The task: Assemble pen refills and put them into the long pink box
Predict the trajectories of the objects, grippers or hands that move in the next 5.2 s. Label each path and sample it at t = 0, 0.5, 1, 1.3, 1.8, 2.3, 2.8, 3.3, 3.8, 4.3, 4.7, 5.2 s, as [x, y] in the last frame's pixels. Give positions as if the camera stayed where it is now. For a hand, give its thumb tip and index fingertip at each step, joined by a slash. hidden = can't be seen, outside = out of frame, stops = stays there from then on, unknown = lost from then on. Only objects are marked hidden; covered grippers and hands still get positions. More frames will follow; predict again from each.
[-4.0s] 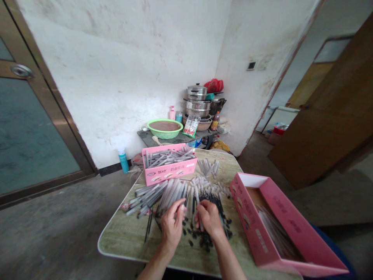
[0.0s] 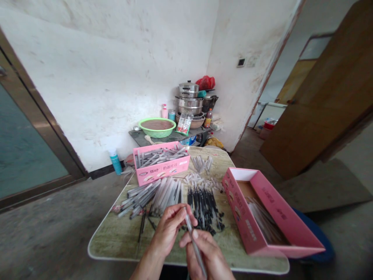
translucent pen: [195, 244] [221, 223] hidden hidden hidden hidden hidden hidden hidden hidden hidden hidden
translucent pen: hidden hidden hidden hidden hidden [185, 204] [190, 222] [199, 218] [256, 206] hidden hidden hidden
left hand: [187, 208]/[190, 214] [181, 186]/[184, 184] [199, 188]/[196, 181] [179, 215]/[184, 218] [170, 215]/[177, 223] [173, 205]/[176, 202] [185, 204]/[193, 205] [174, 189]/[179, 189] [184, 191]/[186, 194] [195, 180]/[192, 179] [182, 209]/[188, 219] [174, 210]/[182, 222]
right hand: [196, 228]/[183, 242] [220, 229]/[217, 223] [252, 206]/[253, 202] [190, 202]/[190, 206] [173, 194]/[177, 195] [184, 197]/[182, 203] [192, 216]/[186, 226] [199, 222]/[196, 229] [259, 202]/[260, 200] [224, 208]/[221, 206] [191, 203]/[190, 205] [185, 199]/[186, 200]

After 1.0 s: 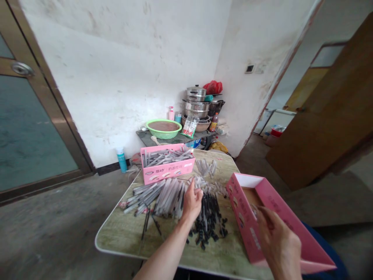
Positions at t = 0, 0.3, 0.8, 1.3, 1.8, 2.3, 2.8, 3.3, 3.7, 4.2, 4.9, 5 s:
translucent pen: hidden hidden hidden [188, 206] [194, 224] [203, 221] [260, 214] hidden hidden hidden hidden hidden
left hand: [204, 191]/[200, 184] [183, 216]/[187, 220] [173, 215]/[180, 225] [178, 206]/[180, 203] [190, 205]/[197, 207] [179, 190]/[183, 191] [188, 193]/[190, 196] [199, 183]/[196, 182] [186, 210]/[191, 221] [178, 211]/[185, 224] [176, 200]/[178, 197] [176, 195]/[173, 188]
right hand: [257, 214]/[258, 209] [194, 205]/[193, 208] [176, 196]/[180, 197] [188, 199]/[186, 205] [196, 219]/[189, 228] [203, 225]/[199, 232] [264, 210]/[265, 209] [228, 213]/[225, 211] [194, 206]/[193, 208] [188, 201]/[189, 202] [192, 202]/[192, 205] [194, 202]/[194, 206]

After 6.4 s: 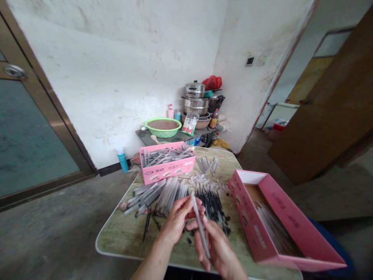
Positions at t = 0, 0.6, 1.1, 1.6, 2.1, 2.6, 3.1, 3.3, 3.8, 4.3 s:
translucent pen: [200, 226] [198, 217] [198, 221] [245, 211] hidden hidden hidden hidden hidden hidden
translucent pen: hidden hidden hidden hidden hidden [188, 200] [197, 230] [202, 231] [199, 218] [199, 219]
left hand: [192, 200]/[200, 202] [194, 202]/[198, 204] [195, 204]/[199, 208] [186, 188]/[187, 187] [195, 183]/[193, 177] [178, 195]/[178, 187] [188, 198]/[196, 196] [196, 204]/[201, 203] [194, 202]/[198, 203] [189, 196]/[193, 198]
right hand: [203, 218]/[190, 226] [199, 222]/[196, 224] [205, 223]/[196, 237] [243, 221]/[241, 218] [250, 210]/[249, 207] [188, 204]/[190, 207] [198, 220]/[193, 227] [204, 222]/[197, 230] [200, 225]/[197, 222] [198, 230]/[196, 237]

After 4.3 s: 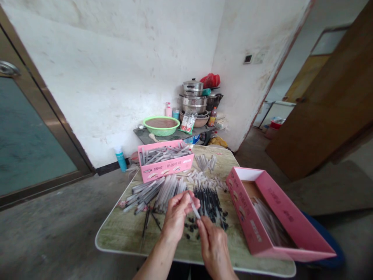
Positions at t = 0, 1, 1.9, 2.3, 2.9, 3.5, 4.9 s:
left hand: [188, 193]/[191, 195] [177, 191]/[176, 183] [183, 198]/[189, 194] [188, 199]/[193, 202] [185, 198]/[190, 201] [185, 197]/[190, 201] [164, 189]/[163, 179]
right hand: [197, 225]/[195, 233] [208, 204]/[206, 204] [197, 215]/[195, 223] [197, 216]/[193, 230] [196, 217]/[189, 231] [197, 216]/[187, 226] [195, 205]/[195, 205]

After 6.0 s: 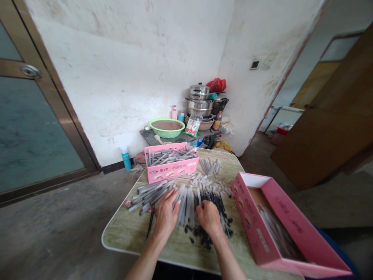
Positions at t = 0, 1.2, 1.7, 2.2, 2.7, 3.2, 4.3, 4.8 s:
translucent pen: hidden [201, 221] [197, 214] [202, 227] [271, 219] hidden hidden hidden
left hand: [178, 201]/[181, 190] [196, 199]/[201, 200] [192, 196]/[195, 199] [177, 183]/[180, 184] [196, 183]/[196, 183] [180, 192]/[180, 184] [188, 193]/[190, 188] [193, 188]/[192, 178]
right hand: [202, 206]/[200, 211] [204, 218]/[197, 227] [199, 219]/[194, 229] [203, 233]/[200, 233] [278, 214]/[281, 214] [195, 211]/[196, 212] [202, 214]/[200, 223] [206, 215]/[204, 222]

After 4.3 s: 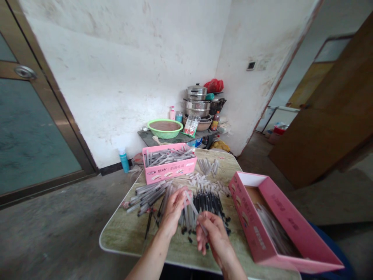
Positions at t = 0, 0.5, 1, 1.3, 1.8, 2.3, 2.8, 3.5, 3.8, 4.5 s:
translucent pen: [197, 215] [200, 212] [200, 219] [198, 208] [201, 213] [261, 205] hidden hidden hidden hidden
left hand: [185, 193]/[188, 187] [191, 187]/[190, 178] [197, 200]/[202, 202] [195, 195]/[199, 197] [196, 195]/[201, 198] [198, 179]/[195, 181] [179, 184]/[179, 178] [188, 194]/[193, 193] [194, 200]/[199, 203] [194, 200]/[198, 205]
right hand: [200, 213]/[198, 223] [204, 214]/[202, 222] [203, 216]/[195, 225] [199, 214]/[197, 220] [205, 215]/[197, 227] [258, 208]/[260, 209] [203, 209]/[204, 211] [196, 208]/[194, 216] [203, 217]/[195, 226] [201, 219]/[192, 228]

